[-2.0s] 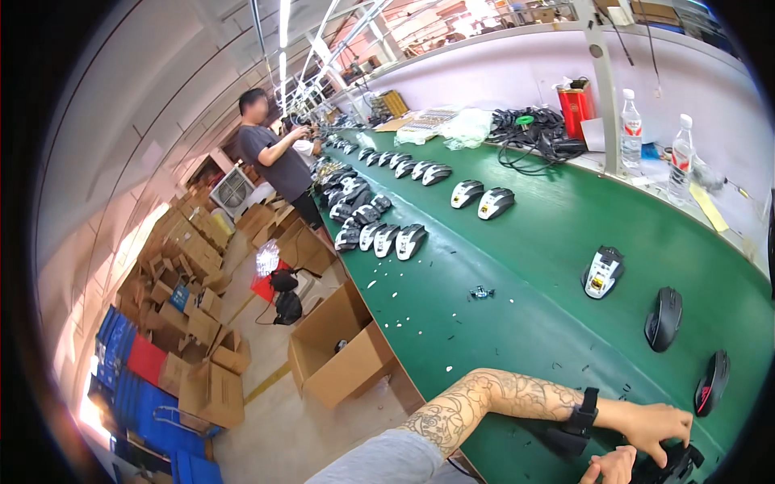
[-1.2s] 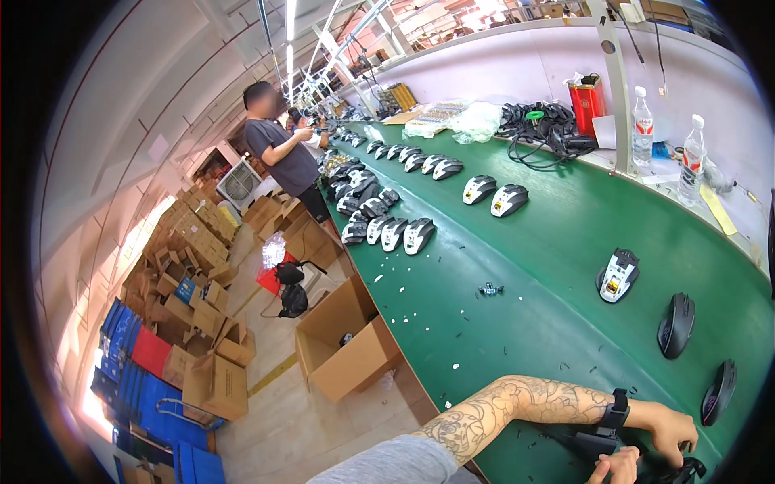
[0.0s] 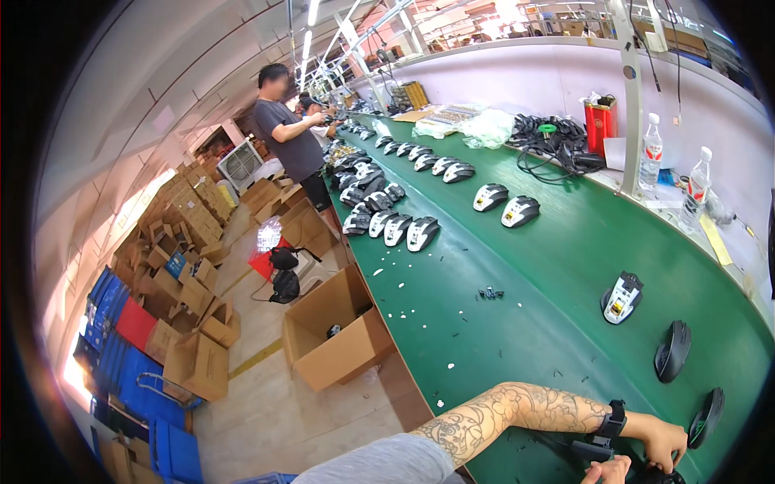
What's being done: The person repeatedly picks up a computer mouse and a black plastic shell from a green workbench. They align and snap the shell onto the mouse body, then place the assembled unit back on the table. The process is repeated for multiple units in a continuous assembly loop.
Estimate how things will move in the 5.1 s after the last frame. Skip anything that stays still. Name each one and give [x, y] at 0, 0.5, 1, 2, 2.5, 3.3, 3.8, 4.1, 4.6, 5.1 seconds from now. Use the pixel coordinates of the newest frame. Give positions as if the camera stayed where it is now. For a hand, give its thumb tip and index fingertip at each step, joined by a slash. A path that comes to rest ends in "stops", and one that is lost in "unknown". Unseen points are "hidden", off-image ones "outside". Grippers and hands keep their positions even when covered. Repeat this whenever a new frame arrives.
black and white mouse body: [622, 298] [622, 298] [622, 298] [622, 298] [622, 298] [622, 298] [622, 298] [622, 298] [651, 321] [649, 344]
black plastic mouse shell: [664, 477] hidden hidden hidden [683, 373] [612, 448] [621, 449] [627, 440] stops
left hand: [663, 471]/[662, 469] [664, 459]/[665, 454] [666, 468]/[667, 459] [676, 470]/[681, 459] [654, 382]/[640, 387] [589, 439]/[569, 449] [624, 442]/[605, 443] [633, 431]/[617, 437] [657, 331]/[634, 289] [663, 352]/[644, 314]
right hand: [602, 462]/[596, 464] [602, 461]/[598, 462] [604, 461]/[598, 462] [601, 461]/[596, 463] [618, 467]/[617, 461] [616, 462]/[639, 429] [597, 453]/[639, 438] [601, 454]/[651, 432] [612, 446]/[632, 437] [612, 447]/[637, 435]

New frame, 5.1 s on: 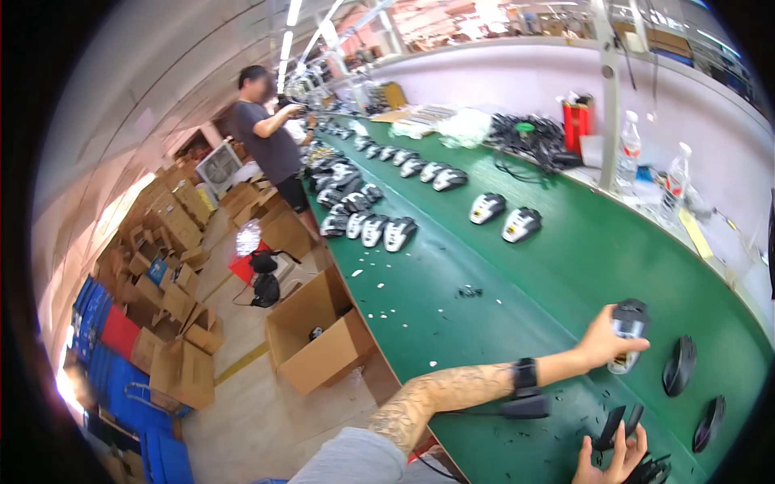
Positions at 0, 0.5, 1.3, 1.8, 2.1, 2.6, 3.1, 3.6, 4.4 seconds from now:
black and white mouse body: [627, 333] [593, 375] [595, 408] [590, 400] [593, 400] [589, 388] [599, 388] [641, 344] [649, 352]
black plastic mouse shell: [619, 428] [616, 413] [603, 407] [600, 396] [602, 396] [597, 385] [605, 383] [647, 340] [652, 350]
left hand: [644, 341]/[623, 305] [581, 362]/[588, 358] [587, 434]/[587, 391] [587, 401]/[592, 373] [586, 405]/[594, 374] [570, 364]/[591, 372] [578, 368]/[588, 383] [631, 310]/[628, 319] [614, 361]/[618, 336]
right hand: [599, 435]/[623, 422] [572, 441]/[619, 421] [565, 441]/[603, 416] [598, 427]/[585, 429] [596, 426]/[588, 431] [584, 429]/[584, 431] [615, 422]/[597, 414] [598, 422]/[586, 410] [576, 421]/[571, 411]

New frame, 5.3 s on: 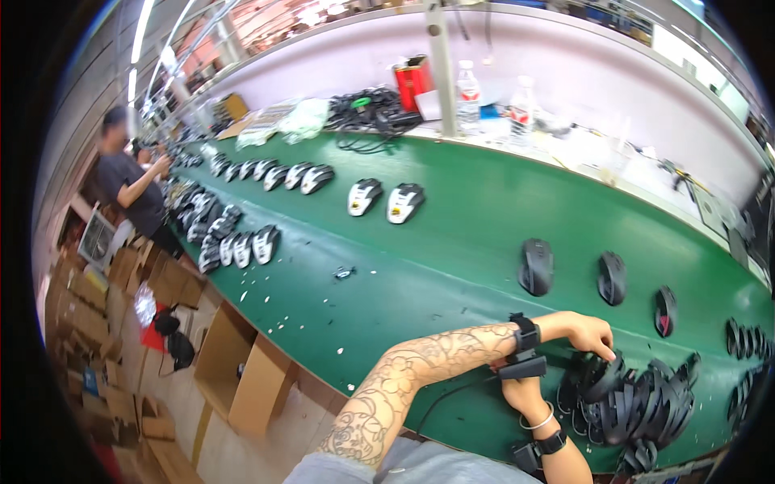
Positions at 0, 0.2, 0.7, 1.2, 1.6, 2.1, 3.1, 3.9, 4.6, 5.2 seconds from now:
black and white mouse body: [404, 202] [404, 202] [404, 202] [404, 202] [404, 202] [404, 202] [440, 211] [473, 313] [489, 334] [482, 327]
black plastic mouse shell: [602, 376] [603, 376] [601, 367] [484, 332] [498, 348] [504, 353] [522, 334] [524, 337] [500, 334] [492, 324]
left hand: [611, 365]/[605, 352] [613, 363]/[607, 352] [648, 343]/[630, 347] [481, 299]/[483, 316] [472, 323]/[492, 322] [488, 345]/[502, 345] [450, 230]/[424, 207] [472, 305]/[474, 295] [507, 351]/[491, 318] [492, 333]/[483, 306]
right hand: [498, 367]/[494, 363] [502, 366]/[495, 363] [502, 367]/[504, 361] [502, 370]/[520, 350] [495, 372]/[515, 331] [489, 379]/[521, 331] [509, 354]/[519, 331] [503, 358]/[538, 322] [492, 364]/[514, 330] [518, 344]/[512, 357]

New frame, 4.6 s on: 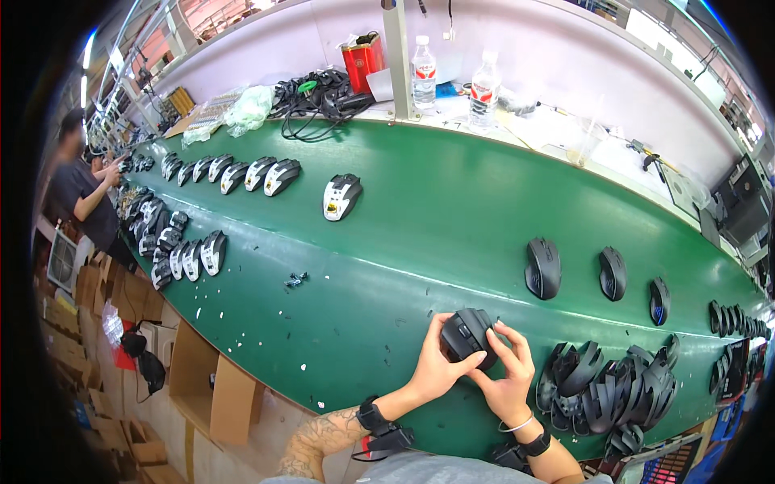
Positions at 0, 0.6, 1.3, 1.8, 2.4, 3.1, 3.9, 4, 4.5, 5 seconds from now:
black and white mouse body: [463, 340] [458, 332] [465, 337] [481, 281] [499, 237] [531, 259] stops
black plastic mouse shell: [472, 334] [467, 324] [471, 328] [486, 269] [503, 233] [534, 257] stops
black plastic mouse shell: [581, 368] [581, 368] [581, 368] [581, 368] [581, 368] [581, 368] [569, 365] [567, 366] [606, 331] [469, 346]
left hand: [483, 354]/[462, 319] [465, 338]/[453, 308] [422, 298]/[447, 306] [422, 244]/[446, 252] [467, 224]/[465, 222] [461, 268]/[464, 248] [584, 348]/[574, 332] [584, 350]/[574, 329] [610, 327]/[615, 312] [461, 352]/[456, 343]
right hand: [467, 368]/[488, 332] [493, 344]/[487, 357] [497, 345]/[490, 360] [499, 339]/[486, 352] [489, 342]/[478, 353] [477, 348]/[470, 355] [452, 349]/[454, 351] [454, 348]/[454, 349] [458, 356]/[458, 347] [459, 367]/[500, 331]

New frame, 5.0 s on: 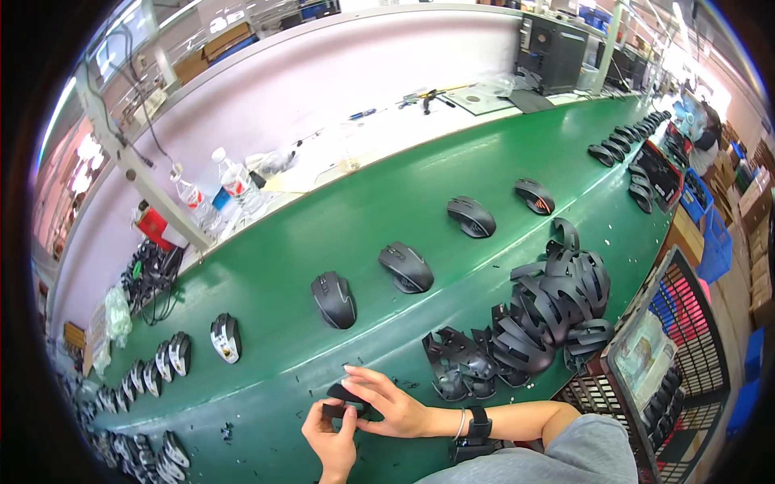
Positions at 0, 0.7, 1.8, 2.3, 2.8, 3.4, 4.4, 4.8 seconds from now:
black and white mouse body: [225, 338] [225, 338] [328, 395] [341, 398] [335, 404] [339, 408] [315, 335] [309, 306]
black plastic mouse shell: [346, 402] [354, 386] [358, 380] [340, 390] [334, 393] [336, 398] [316, 328] [309, 300]
left hand: [349, 408]/[340, 404] [262, 355]/[239, 340] [315, 395]/[315, 383] [354, 401]/[325, 387] [346, 409]/[319, 392] [294, 404]/[317, 394] [317, 342]/[330, 359] [326, 318]/[320, 309]
right hand: [356, 420]/[345, 381] [366, 402]/[348, 377] [373, 400]/[364, 357] [368, 416]/[349, 383] [372, 390]/[375, 390] [372, 386]/[371, 391] [386, 362]/[363, 384] [374, 400]/[366, 398]

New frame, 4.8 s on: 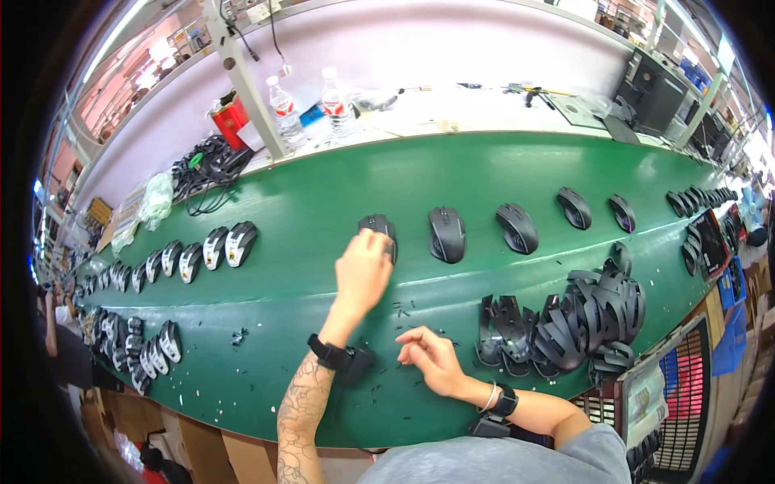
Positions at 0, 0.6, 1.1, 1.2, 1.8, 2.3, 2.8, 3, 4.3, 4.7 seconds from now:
black and white mouse body: [378, 237] [397, 243] stops
black plastic mouse shell: [379, 231] [399, 239] stops
black and white mouse body: [240, 243] [240, 243] [240, 243] [240, 243] [240, 243] [240, 243] [240, 243] [257, 233] [367, 336] [368, 340]
black plastic mouse shell: [509, 324] [508, 323] [370, 308] [373, 306] [391, 324] [407, 340] [405, 337] [410, 328] [384, 327] [382, 329]
left hand: [387, 255]/[385, 244] [493, 321]/[493, 314] [353, 275]/[353, 277] [366, 305]/[365, 306] [367, 333]/[370, 334] [387, 347]/[388, 349] [286, 239]/[257, 227] [275, 237]/[239, 229] [360, 333]/[364, 315] [397, 342]/[364, 322]
right hand: [410, 348]/[400, 344] [398, 385]/[399, 375] [386, 344]/[383, 330] [388, 335]/[382, 310] [377, 368]/[371, 332] [406, 357]/[414, 317] [409, 354]/[405, 335] [416, 346]/[408, 329] [394, 364]/[402, 319] [399, 357]/[398, 317]

